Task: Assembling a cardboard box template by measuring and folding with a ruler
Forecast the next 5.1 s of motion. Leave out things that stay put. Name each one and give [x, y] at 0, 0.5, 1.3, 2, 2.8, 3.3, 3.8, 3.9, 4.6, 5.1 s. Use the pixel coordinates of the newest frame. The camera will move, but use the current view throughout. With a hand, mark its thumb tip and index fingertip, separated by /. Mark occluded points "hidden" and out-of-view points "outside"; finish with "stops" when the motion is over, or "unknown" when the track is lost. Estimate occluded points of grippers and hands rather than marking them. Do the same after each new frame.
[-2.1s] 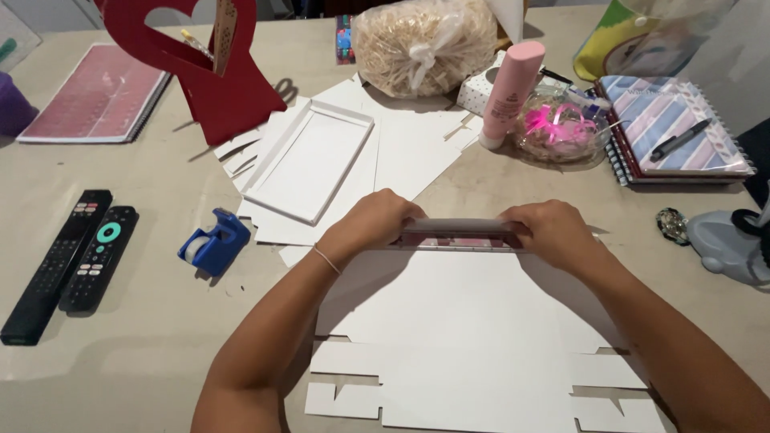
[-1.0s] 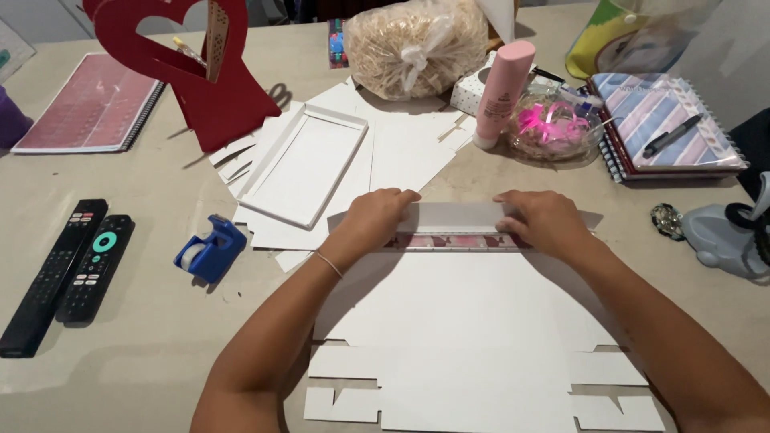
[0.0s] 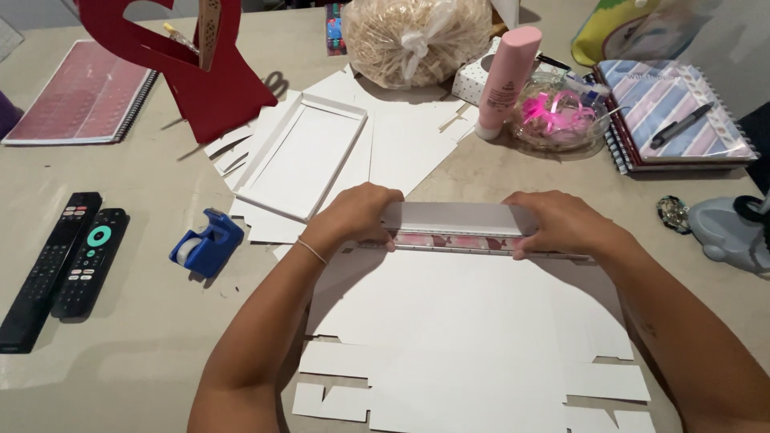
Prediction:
white die-cut cardboard box template: [464, 325] [465, 323] [470, 334] [470, 332] [472, 333] [473, 335] [474, 332] [476, 328] [474, 341] [472, 337]
left hand: [387, 252]/[402, 199] [387, 252]/[401, 203] [405, 252]/[421, 231] [457, 272]/[444, 235] [430, 254]/[439, 236] [422, 254]/[427, 244] [398, 230]/[404, 219] [397, 213]/[405, 207] [405, 263]/[407, 208] [402, 261]/[408, 207]
right hand: [516, 258]/[506, 206] [515, 258]/[506, 209] [522, 256]/[496, 241] [481, 267]/[471, 251] [503, 257]/[486, 240] [512, 255]/[492, 237] [526, 238]/[522, 224] [526, 222]/[520, 214] [502, 268]/[498, 206] [503, 262]/[500, 204]

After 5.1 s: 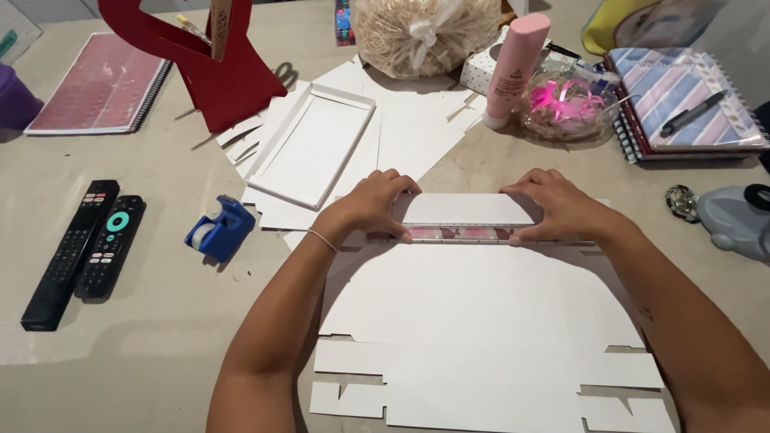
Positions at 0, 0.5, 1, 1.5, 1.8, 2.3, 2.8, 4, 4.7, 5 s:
left hand: [410, 245]/[416, 193] [407, 244]/[415, 195] [402, 239]/[423, 197] [402, 241]/[421, 218] [403, 239]/[417, 226] [405, 239]/[417, 224] [404, 240]/[416, 227] [402, 242]/[418, 231] [401, 232]/[428, 194] [404, 234]/[424, 210]
right hand: [510, 247]/[507, 191] [510, 246]/[510, 193] [513, 243]/[503, 207] [513, 243]/[504, 206] [512, 243]/[505, 199] [522, 227]/[511, 200] [521, 225]/[512, 203] [522, 225]/[507, 207] [523, 226]/[514, 211] [522, 230]/[519, 217]

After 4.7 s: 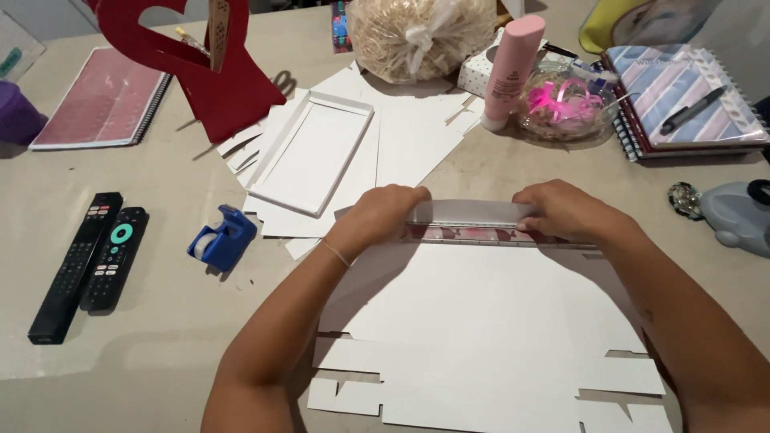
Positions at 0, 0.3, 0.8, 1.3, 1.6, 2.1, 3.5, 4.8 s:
left hand: [399, 236]/[426, 197] [403, 237]/[422, 213] [413, 234]/[432, 224] [408, 209]/[411, 194] [413, 216]/[413, 196] [412, 216]/[412, 212] [457, 247]/[450, 223] [447, 241]/[438, 238]
right hand: [521, 226]/[513, 212] [521, 230]/[517, 218] [523, 238]/[503, 231] [521, 214]/[515, 188] [518, 217]/[518, 196] [523, 225]/[526, 221] [467, 255]/[468, 226] [478, 243]/[482, 242]

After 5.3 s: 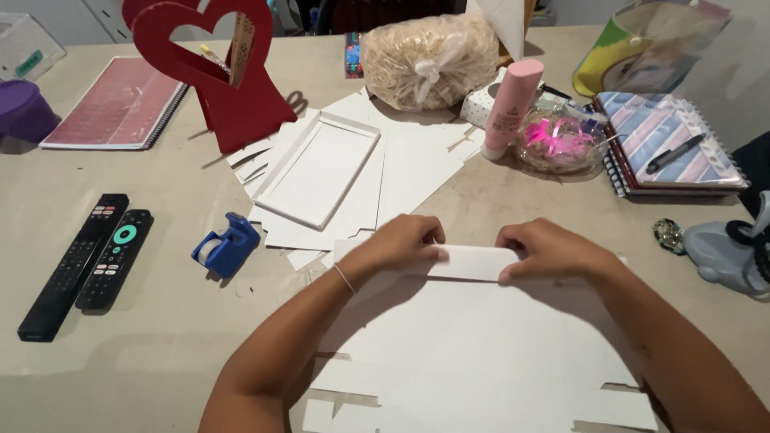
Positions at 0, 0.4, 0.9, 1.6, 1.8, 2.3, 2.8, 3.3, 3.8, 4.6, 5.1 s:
pink patterned ruler: [474, 261] [474, 261] [474, 261] [484, 269] [483, 269] [487, 239] [477, 230] stops
left hand: [441, 256]/[439, 245] [429, 256]/[426, 247] [426, 242]/[425, 232] [385, 201]/[383, 192] [378, 194]/[375, 186] [409, 245]/[412, 214] [407, 232]/[409, 215] [408, 228]/[406, 216] [409, 231]/[406, 218] [411, 229]/[417, 216] [412, 229]/[417, 219]
right hand: [499, 279]/[500, 258] [502, 258]/[498, 252] [501, 238]/[498, 229] [500, 288]/[500, 261] [500, 283]/[501, 258] [523, 265]/[518, 233] [524, 236]/[526, 212] [527, 234]/[526, 219] [524, 229]/[520, 220] [517, 225]/[514, 217] [515, 224]/[509, 215]

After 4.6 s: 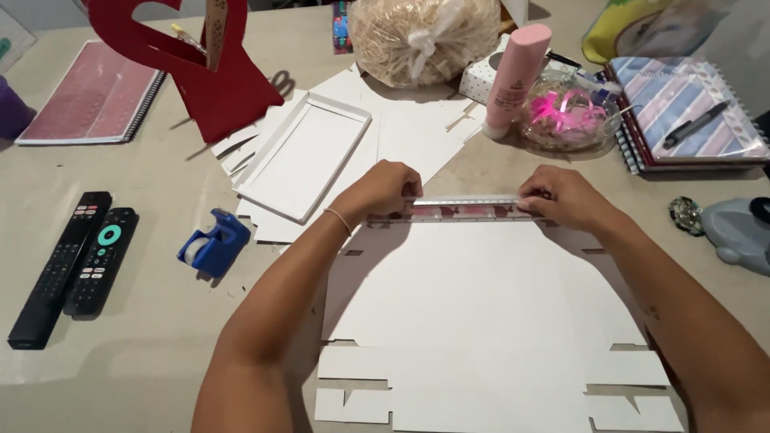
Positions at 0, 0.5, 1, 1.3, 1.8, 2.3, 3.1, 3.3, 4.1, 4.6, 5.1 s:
left hand: [408, 212]/[414, 198] [409, 212]/[415, 201] [436, 214]/[445, 200] [444, 211]/[454, 198] [473, 208]/[474, 199] [485, 205]/[493, 202] [453, 208]/[457, 201] [451, 210]/[455, 203] [444, 206]/[440, 201] [419, 214]/[421, 203] [416, 217]/[414, 204]
right hand: [521, 204]/[518, 195] [519, 203]/[512, 193] [519, 203]/[512, 192] [518, 204]/[513, 192] [517, 204]/[512, 192] [518, 203]/[511, 193] [518, 205]/[508, 193] [518, 205]/[507, 193] [480, 205]/[479, 197] [499, 210]/[496, 196] [505, 208]/[502, 195]

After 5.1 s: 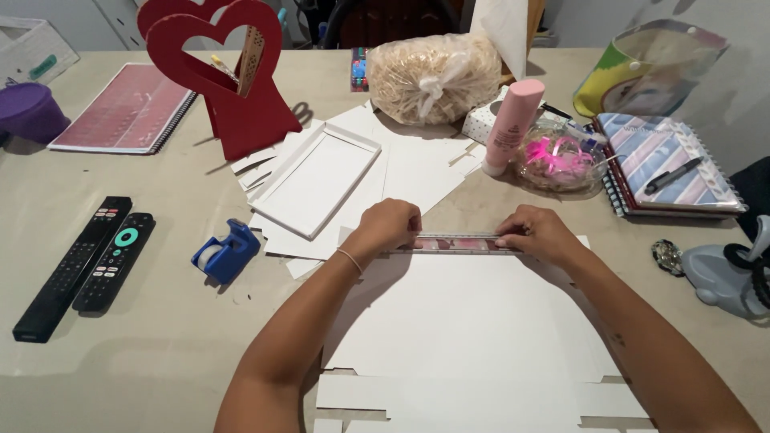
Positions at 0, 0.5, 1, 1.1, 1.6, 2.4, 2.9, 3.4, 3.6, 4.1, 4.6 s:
pink patterned ruler: [466, 244] [466, 245] [468, 246] [468, 246] [469, 247] [469, 238] [487, 234] [517, 191] [529, 201] [521, 209] [521, 209]
left hand: [416, 245]/[415, 233] [413, 241]/[412, 237] [440, 259]/[440, 235] [442, 259]/[442, 235] [443, 259]/[449, 235] [435, 233]/[426, 224] [410, 243]/[411, 208] [397, 242]/[402, 215] [410, 246]/[419, 222] [412, 237]/[420, 227] [440, 268]/[433, 238]
right hand: [499, 243]/[497, 231] [499, 243]/[499, 233] [499, 239]/[498, 232] [499, 238]/[495, 233] [485, 255]/[481, 233] [490, 252]/[491, 228] [497, 239]/[497, 225] [544, 199]/[539, 191] [548, 205]/[542, 189] [517, 247]/[510, 231] [509, 270]/[502, 249]

